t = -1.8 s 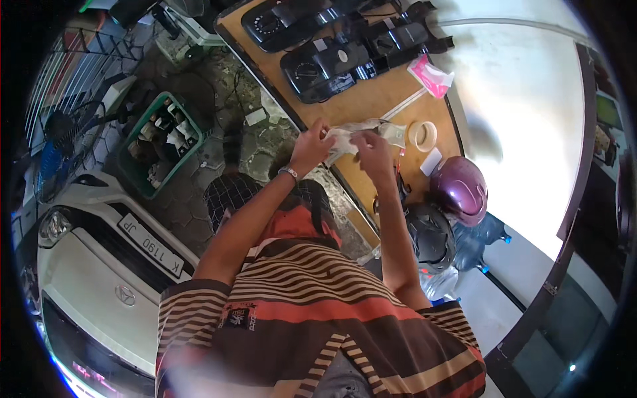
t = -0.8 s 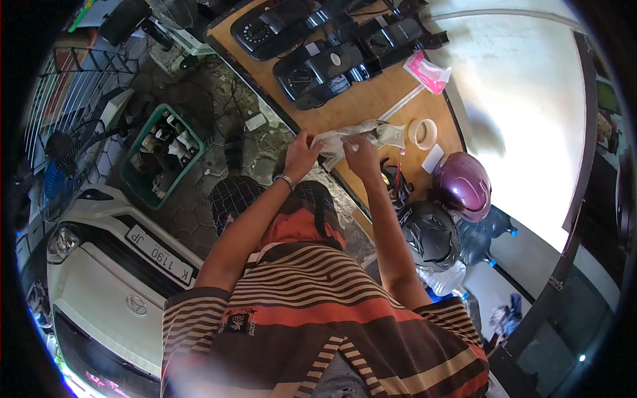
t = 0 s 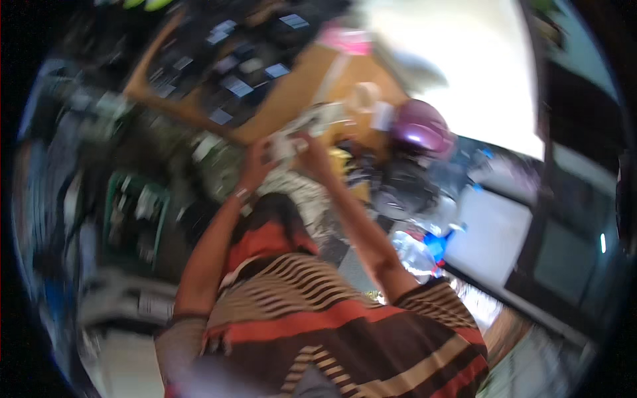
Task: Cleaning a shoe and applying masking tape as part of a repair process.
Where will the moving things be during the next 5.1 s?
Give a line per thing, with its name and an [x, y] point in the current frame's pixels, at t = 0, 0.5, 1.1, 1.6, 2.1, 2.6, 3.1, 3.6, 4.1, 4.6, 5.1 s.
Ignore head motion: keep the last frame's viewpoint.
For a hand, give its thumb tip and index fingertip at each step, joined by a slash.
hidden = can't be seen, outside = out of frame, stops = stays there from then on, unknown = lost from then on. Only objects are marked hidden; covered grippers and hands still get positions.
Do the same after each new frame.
red-handled toothbrush: [344, 142] [346, 139] [359, 133] [362, 116] [285, 166] [278, 174] [283, 176] [281, 183] [317, 187] [293, 167] [270, 172]
left hand: [279, 160]/[275, 141] [263, 164]/[260, 147] [251, 182]/[240, 163] [208, 245]/[203, 241] [220, 200]/[220, 195] [182, 255]/[183, 252] [186, 247]/[188, 244] [189, 230]/[191, 228] [271, 156]/[267, 147] [275, 162]/[271, 156] [247, 188]/[244, 177]
right hand: [302, 144]/[301, 137] [342, 155]/[343, 151] [360, 142]/[360, 143] [369, 120]/[371, 122] [306, 168]/[308, 164] [297, 173]/[299, 168] [299, 172]/[302, 168] [299, 181]/[303, 177] [332, 196]/[332, 195] [312, 173]/[312, 171] [291, 171]/[295, 167]

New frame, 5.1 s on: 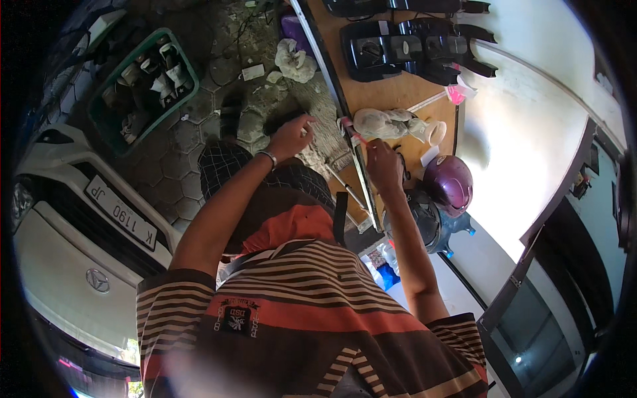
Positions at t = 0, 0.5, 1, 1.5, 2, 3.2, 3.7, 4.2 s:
red-handled toothbrush: [358, 136] [367, 149] [376, 151] [398, 136] [441, 152] [407, 142] [414, 137] [389, 109]
left hand: [312, 134]/[314, 122] [283, 135]/[285, 126] [274, 131]/[275, 125] [265, 122]/[266, 115] [317, 110]/[318, 103] [318, 120]/[320, 111] [175, 150]/[177, 146] [173, 146]/[176, 144]
right hand: [372, 149]/[375, 148] [385, 156]/[386, 153] [396, 157]/[398, 152] [412, 148]/[410, 144] [442, 159]/[437, 158] [417, 155]/[416, 153] [424, 146]/[423, 147] [408, 123]/[403, 123]

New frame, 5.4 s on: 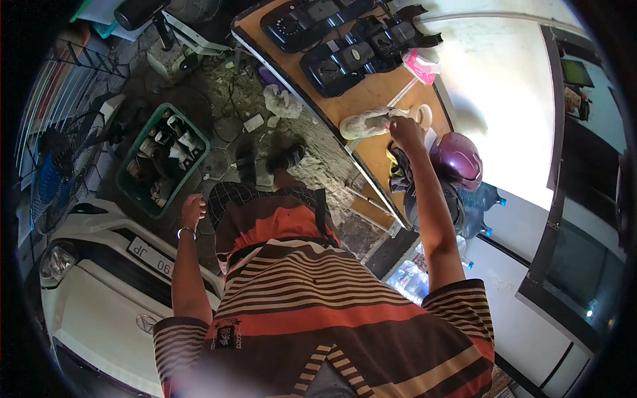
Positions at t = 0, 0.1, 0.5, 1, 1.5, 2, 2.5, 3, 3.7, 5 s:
red-handled toothbrush: [384, 118] [387, 126] [397, 127] [404, 127] [391, 132] [391, 130] [375, 125] [362, 145] [378, 128] [386, 149]
left hand: [199, 195]/[202, 195] [200, 199]/[203, 199] [200, 200]/[203, 200] [196, 191]/[199, 190] [198, 201]/[201, 201] [200, 195]/[203, 194] [200, 200]/[203, 199] [209, 212]/[213, 211] [241, 229]/[244, 227] [330, 110]/[324, 117]
right hand: [392, 122]/[390, 121] [393, 124]/[392, 122] [404, 138]/[401, 132] [408, 136]/[407, 131] [401, 147]/[398, 139] [399, 141]/[396, 133] [385, 139]/[382, 131] [380, 152]/[373, 144] [385, 133]/[380, 127] [393, 156]/[396, 155]

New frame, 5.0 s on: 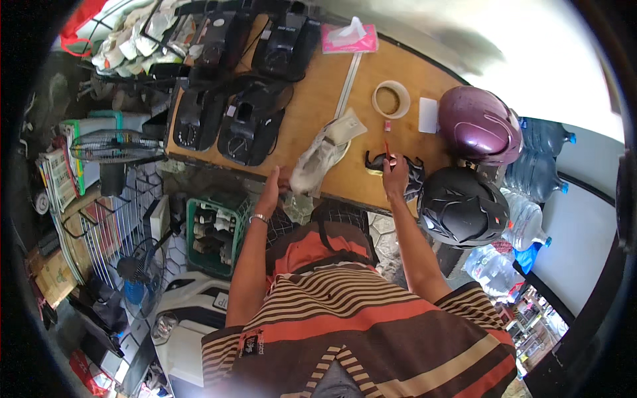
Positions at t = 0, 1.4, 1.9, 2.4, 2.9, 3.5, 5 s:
white sneaker wrapped in tissue: [324, 153] [329, 156] [329, 156] [327, 165] [327, 158] [311, 142] [311, 142]
red-handled toothbrush: [387, 145] [338, 169] [363, 168] [380, 159] [376, 154] stops
left hand: [275, 168]/[284, 169] [226, 258]/[230, 258] [217, 215]/[222, 213] [311, 142]/[315, 133] [291, 149]/[293, 142] [278, 205]/[277, 198] [187, 195]/[195, 189]
right hand: [385, 160]/[390, 156] [359, 180]/[365, 180] [382, 184]/[384, 183] [391, 175]/[395, 172] [350, 194]/[351, 177] [356, 157]/[353, 147] [353, 51]/[373, 38]

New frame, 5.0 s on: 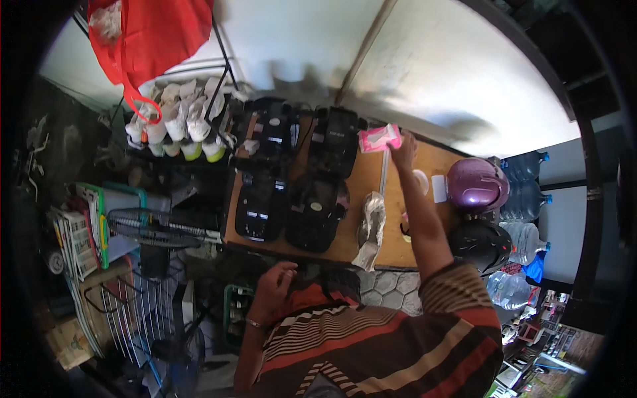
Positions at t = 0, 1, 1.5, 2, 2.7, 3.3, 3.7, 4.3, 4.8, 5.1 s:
white tissue sheet: hidden [363, 286] [364, 258] [363, 250] [361, 247] [361, 250] [369, 248] [367, 253] stops
left hand: [288, 272]/[293, 266] [364, 288]/[365, 277] [356, 241]/[353, 243] [354, 239]/[348, 238] [348, 242]/[344, 241] [357, 242]/[351, 237] [361, 237]/[357, 224] [364, 244]/[362, 239] [361, 242]/[359, 236] [360, 238]/[353, 231]
right hand: [387, 143]/[401, 131] [378, 280]/[380, 278] [385, 248]/[388, 250] [371, 251]/[375, 243] [368, 249]/[374, 235] [367, 244]/[372, 234] [399, 230]/[403, 228] [375, 247]/[376, 241] [374, 248]/[377, 239] [415, 235]/[421, 228]

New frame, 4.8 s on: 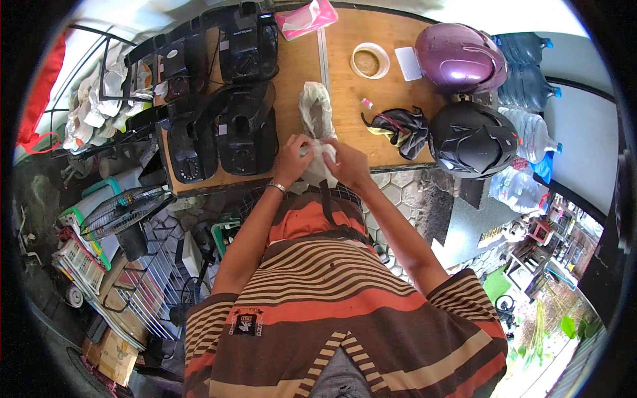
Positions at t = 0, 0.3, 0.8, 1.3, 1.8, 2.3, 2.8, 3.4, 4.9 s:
red-handled toothbrush: [381, 115] [382, 117] [391, 78] [360, 108] [336, 163] [337, 170] [336, 177] [341, 178] [336, 181]
left hand: [313, 150]/[309, 143] [310, 145]/[301, 137] [300, 159]/[300, 142] [304, 168]/[310, 150] [307, 170]/[314, 150] [305, 168]/[316, 151] [301, 165]/[315, 153] [299, 167]/[313, 156] [295, 151]/[301, 143]
right hand: [329, 155]/[331, 142] [387, 128]/[393, 120] [395, 89]/[398, 84] [370, 129]/[370, 116] [348, 180]/[347, 166] [354, 185]/[347, 173] [355, 188]/[345, 179] [357, 185]/[351, 175] [365, 193]/[349, 181]

